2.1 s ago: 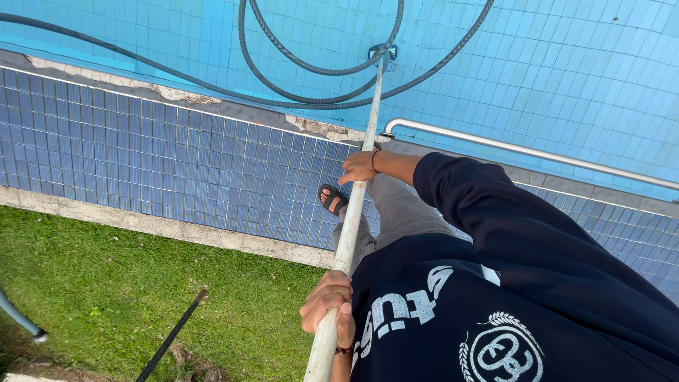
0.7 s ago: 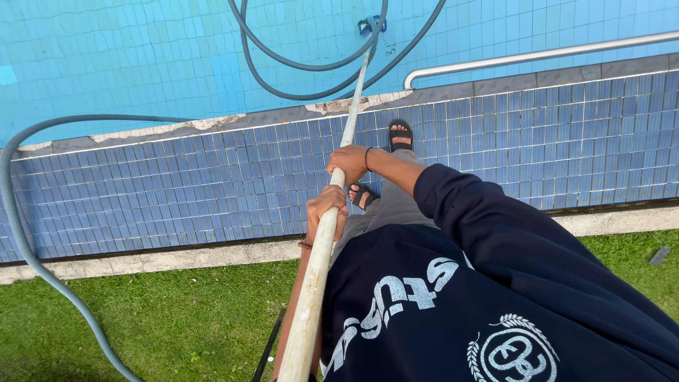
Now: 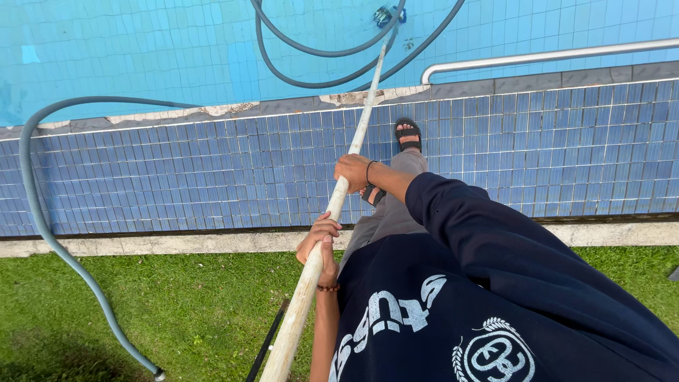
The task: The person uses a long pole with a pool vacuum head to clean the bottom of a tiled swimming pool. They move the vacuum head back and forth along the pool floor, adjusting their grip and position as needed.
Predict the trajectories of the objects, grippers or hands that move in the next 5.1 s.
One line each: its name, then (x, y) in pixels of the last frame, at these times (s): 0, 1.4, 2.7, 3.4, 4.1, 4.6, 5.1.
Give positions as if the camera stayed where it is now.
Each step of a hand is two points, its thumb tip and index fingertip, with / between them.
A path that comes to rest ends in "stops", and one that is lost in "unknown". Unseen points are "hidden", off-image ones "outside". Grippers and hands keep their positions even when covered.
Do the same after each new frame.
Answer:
long white pole with pool vacuum head: (336, 202) (286, 163) (238, 108) (253, 83) (228, 37) outside outside
left hand: (326, 234)/(335, 238) (263, 184)/(270, 188) (196, 120)/(199, 122) (219, 86)/(223, 91) (224, 63)/(226, 65) (248, 37)/(246, 40) outside
right hand: (347, 191)/(348, 184) (305, 157)/(307, 150) (264, 118)/(266, 108) (279, 96)/(279, 86) (57, 106)/(0, 32) (50, 165)/(52, 147) unknown

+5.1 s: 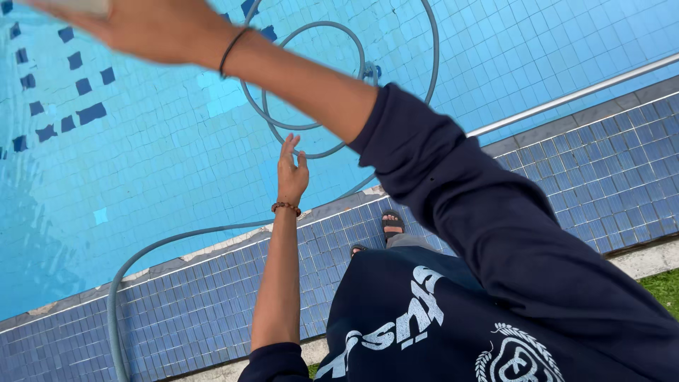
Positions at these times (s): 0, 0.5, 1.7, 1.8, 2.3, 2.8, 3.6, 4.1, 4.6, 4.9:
long white pole with pool vacuum head: (394, 138) (472, 118) (491, 143) (494, 140) (519, 127) (589, 97) outside (365, 65) (451, 99) (489, 92)
left hand: (301, 154)/(297, 138) (399, 134)/(406, 141) (472, 114)/(467, 121) (477, 110)/(469, 118) (500, 100)/(487, 110) (541, 72)/(536, 85) outside (395, 30)/(397, 43) (482, 73)/(487, 80) (533, 61)/(538, 67)

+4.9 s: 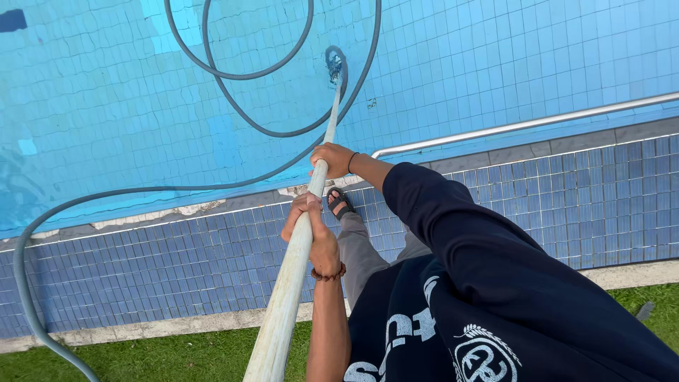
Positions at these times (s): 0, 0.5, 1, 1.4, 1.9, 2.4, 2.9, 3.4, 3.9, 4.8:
long white pole with pool vacuum head: (316, 186) (349, 192) (363, 201) (367, 210) (365, 213) (367, 220) (368, 226) (387, 242) (423, 273) (556, 263)
left hand: (311, 199)/(318, 205) (355, 205)/(363, 214) (379, 219)/(386, 228) (386, 225)/(395, 236) (381, 230)/(393, 245) (375, 243)/(390, 253) (366, 247)/(382, 258) (389, 283)/(405, 295) (455, 337)/(467, 343) outside
right hand: (310, 178)/(321, 168) (340, 177)/(348, 169) (353, 179)/(359, 172) (350, 184)/(364, 177) (350, 189)/(368, 182) (359, 195)/(368, 190) (365, 200)/(374, 195) (378, 212)/(389, 206) (402, 228)/(412, 222) (491, 219)/(497, 212)

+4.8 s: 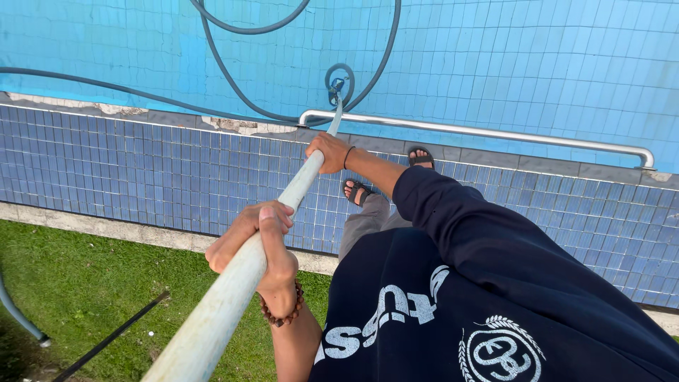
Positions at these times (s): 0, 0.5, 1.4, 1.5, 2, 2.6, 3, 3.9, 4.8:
long white pole with pool vacuum head: (294, 193) (385, 211) (419, 182) (411, 173) (459, 46) (462, 26) outside (394, 130) (421, 134)
left hand: (264, 204)/(282, 220) (420, 263)/(422, 273) (493, 224)/(489, 251) (490, 174)/(479, 213) outside outside outside (457, 66)/(451, 97) (491, 88)/(487, 118)
right hand: (316, 169)/(322, 163) (372, 188)/(376, 182) (387, 172)/(398, 168) (394, 159)/(397, 156) (413, 91)/(424, 91) (417, 87)/(430, 87) (420, 76)/(431, 78) (403, 127)/(402, 115) (391, 133)/(405, 131)

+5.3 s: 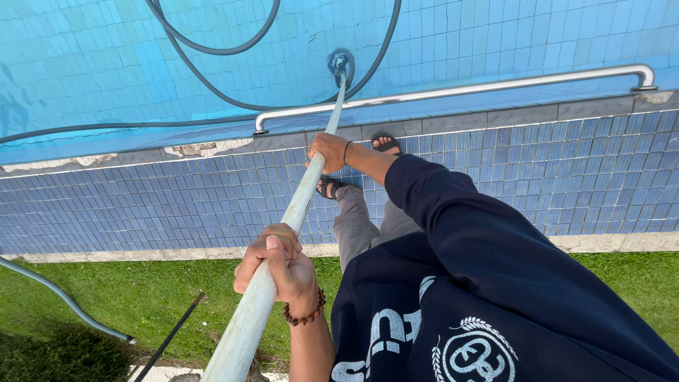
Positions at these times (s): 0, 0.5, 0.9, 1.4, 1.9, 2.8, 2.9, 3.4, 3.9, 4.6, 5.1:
long white pole with pool vacuum head: (297, 207) (307, 219) (329, 219) (329, 283) (392, 304) (436, 339) (433, 346) (445, 322) (554, 269) outside outside
left hand: (271, 240)/(284, 261) (273, 271)/(289, 288) (309, 284)/(322, 302) (351, 313)/(366, 324) (449, 349)/(457, 360) outside outside outside outside outside unknown
right hand: (315, 169)/(327, 163) (333, 176)/(336, 172) (349, 177)/(348, 170) (371, 182)/(372, 178) (402, 202)/(407, 194) (452, 211)/(455, 208) (457, 211)/(461, 209) (486, 207)/(488, 206) (538, 189)/(549, 188) (617, 192)/(627, 189) (678, 188)/outside

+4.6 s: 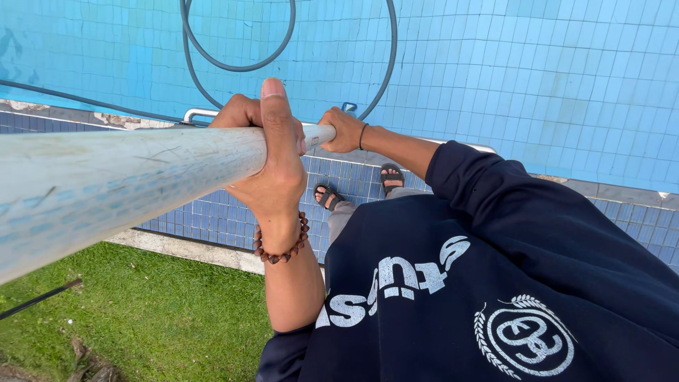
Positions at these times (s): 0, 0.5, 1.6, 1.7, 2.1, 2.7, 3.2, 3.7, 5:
long white pole with pool vacuum head: (228, 155) (267, 163) (363, 222) (379, 229) (437, 241) (599, 230) outside outside outside
left hand: (272, 85)/(278, 134) (359, 86)/(357, 142) (578, 288)/(537, 304) (611, 299)/(571, 319) outside outside outside outside (671, 187)/(642, 198)
right hand: (324, 144)/(330, 144) (355, 145)/(360, 147) (413, 192)/(422, 188) (422, 197)/(430, 191) (455, 204)/(464, 200) (535, 197)/(532, 178) (592, 151)/(617, 151) outside outside

